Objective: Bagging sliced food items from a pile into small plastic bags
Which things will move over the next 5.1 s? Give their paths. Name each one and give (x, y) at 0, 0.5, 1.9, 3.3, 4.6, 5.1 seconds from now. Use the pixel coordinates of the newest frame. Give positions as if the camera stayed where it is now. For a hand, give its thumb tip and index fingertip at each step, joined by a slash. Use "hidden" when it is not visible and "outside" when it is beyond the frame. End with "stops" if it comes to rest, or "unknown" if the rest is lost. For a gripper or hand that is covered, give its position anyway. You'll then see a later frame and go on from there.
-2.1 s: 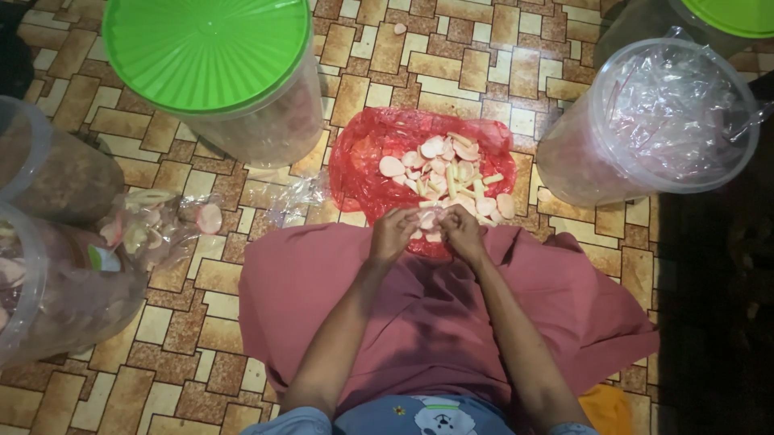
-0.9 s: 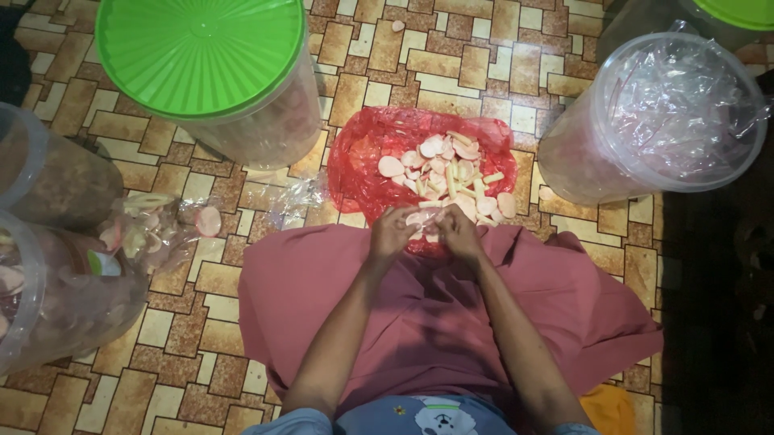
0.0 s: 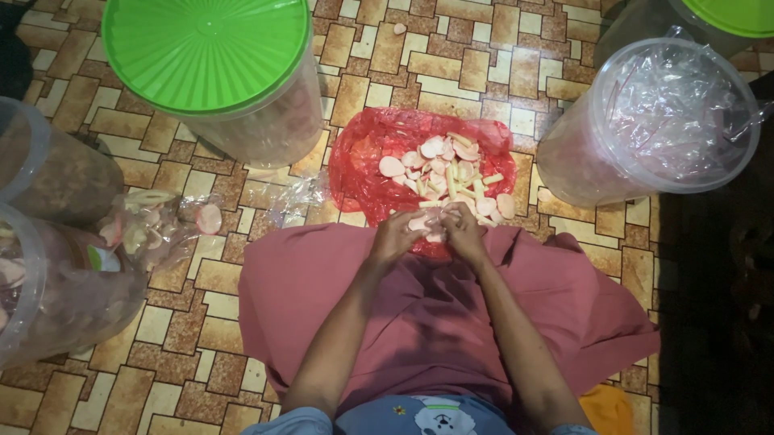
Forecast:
handful of pink food slices: hidden hidden (471, 173) (431, 212) (414, 227) (414, 230)
left hand: (427, 235)/(426, 211) (420, 223)/(420, 212) (412, 213)/(415, 207) (418, 223)/(416, 210) (418, 237)/(408, 208) (421, 234)/(413, 208)
right hand: (437, 217)/(438, 208) (441, 214)/(450, 193) (470, 175)/(473, 172) (435, 221)/(445, 207) (425, 230)/(426, 216) (426, 225)/(427, 219)

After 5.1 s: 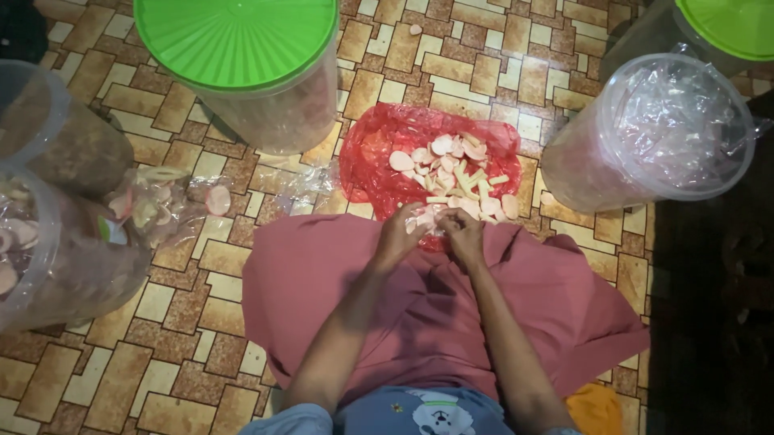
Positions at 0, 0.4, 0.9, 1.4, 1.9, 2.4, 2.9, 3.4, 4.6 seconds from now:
left hand: (429, 226)/(423, 200) (422, 210)/(411, 190) (418, 207)/(413, 210) (415, 210)/(414, 213) (416, 213)/(417, 214) (415, 215)/(416, 214) (416, 208)/(417, 207) (413, 208)/(413, 207) (418, 215)/(420, 212)
right hand: (434, 219)/(435, 213) (440, 216)/(442, 213) (446, 217)/(447, 215) (447, 219)/(447, 217) (445, 216)/(448, 212) (449, 216)/(451, 212) (449, 218)/(450, 213) (450, 216)/(451, 213) (433, 224)/(434, 218)

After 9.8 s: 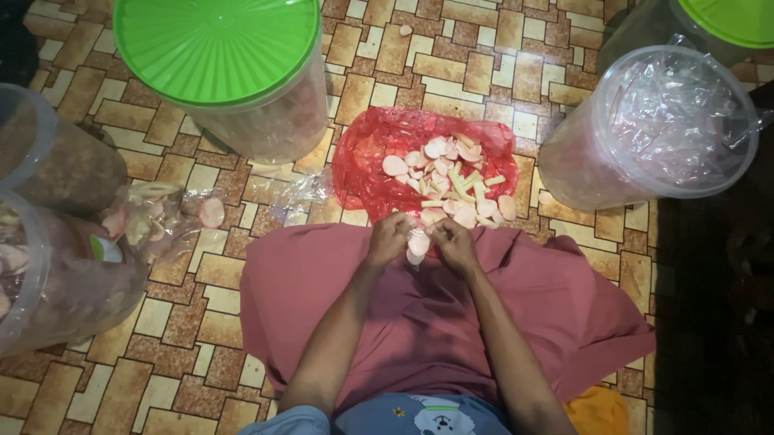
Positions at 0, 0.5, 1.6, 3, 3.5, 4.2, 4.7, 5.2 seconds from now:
small clear plastic bag: (417, 242) (416, 243) (416, 239) (426, 230) (427, 230) (427, 228) (431, 233) (421, 241)
handful of pink food slices: (417, 244) (416, 246) (416, 241) (426, 231) (427, 231) (427, 231) (431, 235) (421, 244)
left hand: (410, 223)/(412, 226) (410, 223)/(410, 230) (408, 221)/(409, 226) (421, 234)/(419, 227) (422, 229)/(419, 224) (422, 229)/(419, 224) (429, 231)/(421, 230) (421, 225)/(422, 222)
right hand: (429, 232)/(428, 231) (429, 233)/(429, 232) (428, 235)/(428, 230) (439, 219)/(438, 217) (440, 217)/(439, 216) (437, 219)/(437, 218) (439, 218)/(438, 217) (429, 228)/(429, 225)

